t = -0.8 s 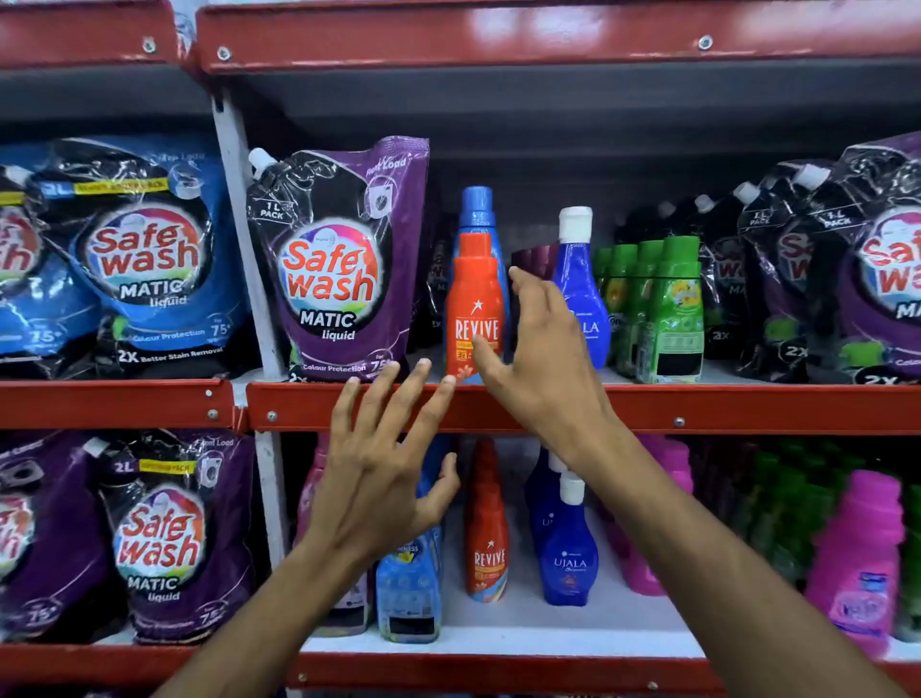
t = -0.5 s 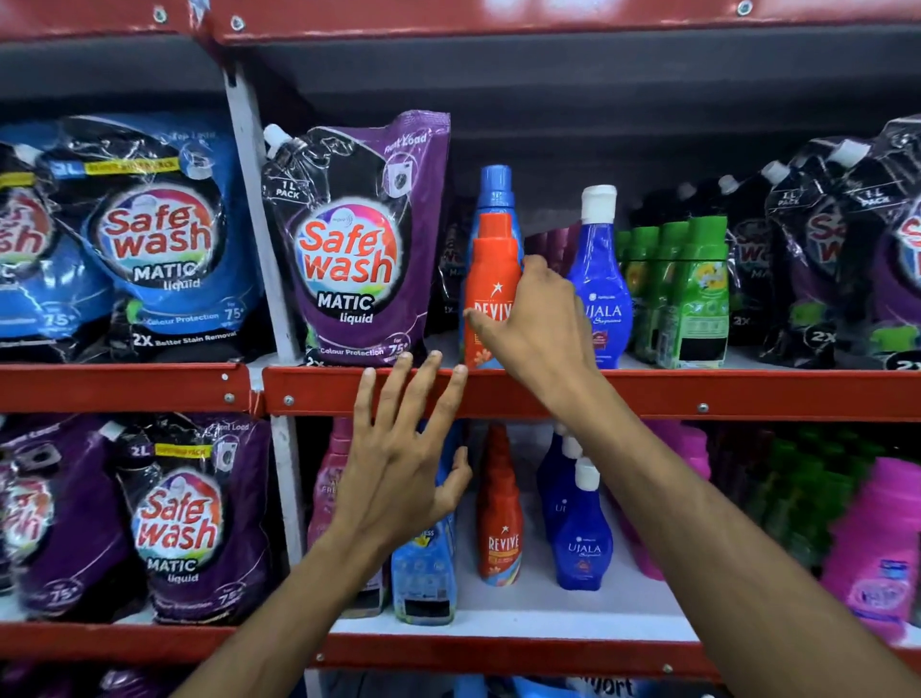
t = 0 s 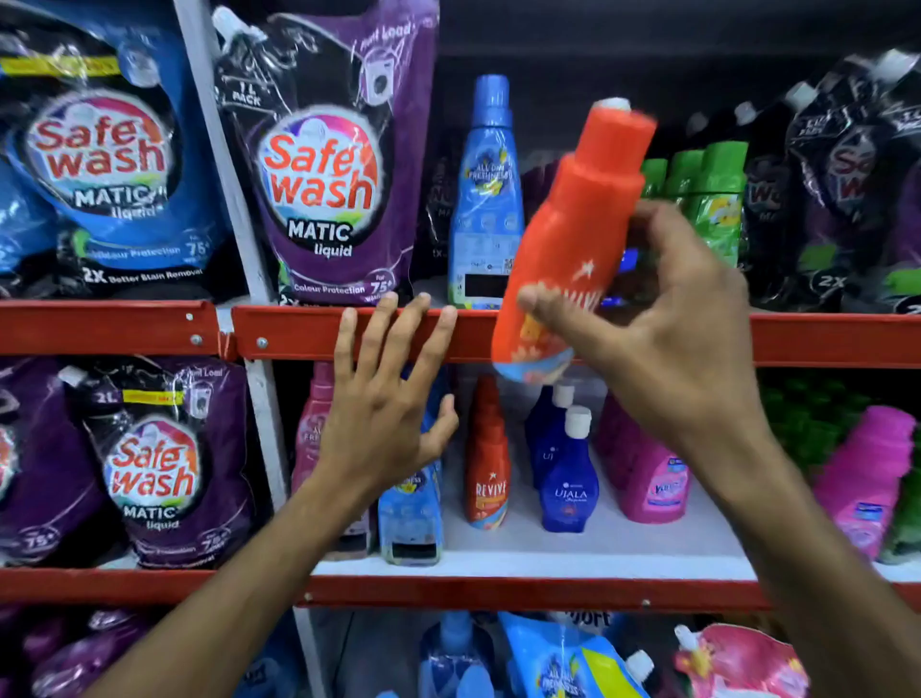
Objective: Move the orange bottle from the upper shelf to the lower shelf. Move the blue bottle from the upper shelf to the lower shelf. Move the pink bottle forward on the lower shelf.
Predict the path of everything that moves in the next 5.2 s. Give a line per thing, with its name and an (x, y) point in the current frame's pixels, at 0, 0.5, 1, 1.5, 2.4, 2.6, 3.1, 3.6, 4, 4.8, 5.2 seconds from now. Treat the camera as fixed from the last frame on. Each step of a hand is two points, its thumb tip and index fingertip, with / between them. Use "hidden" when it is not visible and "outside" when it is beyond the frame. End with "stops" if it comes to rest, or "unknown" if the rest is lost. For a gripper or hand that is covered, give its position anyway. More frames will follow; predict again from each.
orange Revive bottle: (573, 245) (506, 500) (499, 512) stops
blue Ujala bottle with white cap: (601, 217) (601, 217) (601, 217) (601, 217) (668, 369) (625, 464) (588, 499) stops
pink Vanish bottle: (866, 484) (866, 484) (866, 484) (866, 484) (866, 484) (866, 484) (866, 484) (866, 484) (865, 491) (702, 485) (708, 485)
left hand: (443, 393)/(438, 305) (442, 397)/(438, 306) (440, 397)/(436, 305) (502, 388)/(497, 293) (506, 390)/(504, 297) (510, 392)/(504, 298) (517, 405)/(504, 300) (671, 602)/(675, 508) (672, 655)/(670, 570) (658, 673)/(656, 592) (613, 638)/(623, 587)
right hand: (529, 287)/(587, 224) (488, 526)/(516, 487) (485, 524)/(516, 468) (580, 291)/(650, 213) (602, 413)/(709, 348) (575, 497)/(647, 442) (550, 538)/(606, 492) (690, 547)/(745, 509) (797, 532)/(908, 528) (661, 527)/(728, 507) (662, 521)/(737, 493)

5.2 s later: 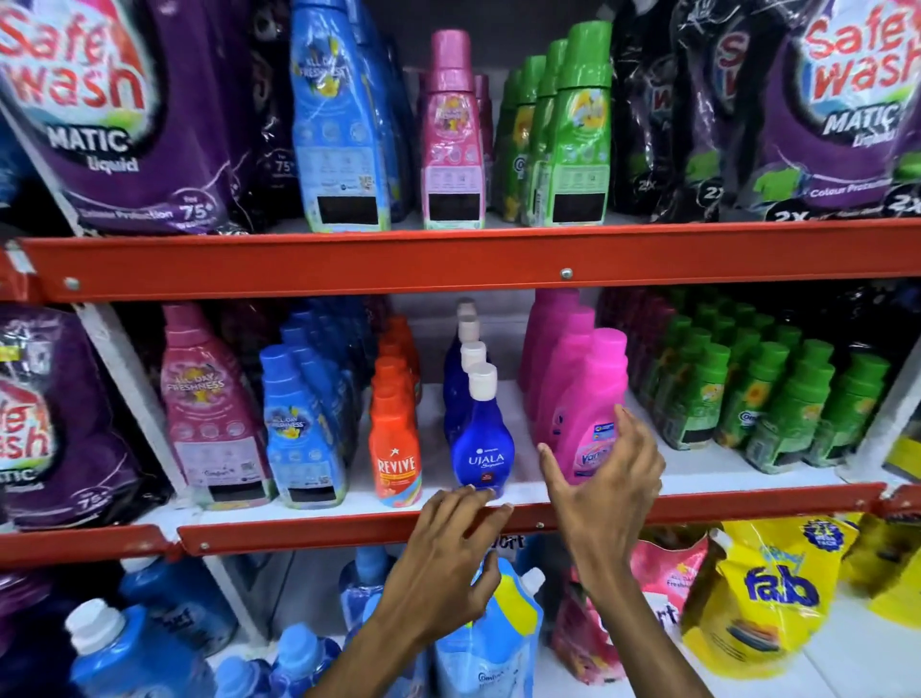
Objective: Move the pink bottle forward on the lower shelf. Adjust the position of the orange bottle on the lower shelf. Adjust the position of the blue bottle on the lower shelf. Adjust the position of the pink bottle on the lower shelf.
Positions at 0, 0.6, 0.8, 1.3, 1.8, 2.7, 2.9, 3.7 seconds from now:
left hand: (495, 557)/(507, 510) (394, 488)/(372, 458) (390, 491)/(376, 461) (383, 490)/(367, 459) (470, 486)/(453, 453) (468, 482)/(457, 451) (528, 479)/(523, 454) (573, 471)/(558, 446)
right hand: (547, 446)/(619, 415) (407, 485)/(414, 456) (415, 490)/(407, 463) (406, 485)/(400, 459) (514, 488)/(525, 445) (546, 480)/(541, 461) (610, 476)/(622, 451) (604, 473)/(606, 447)

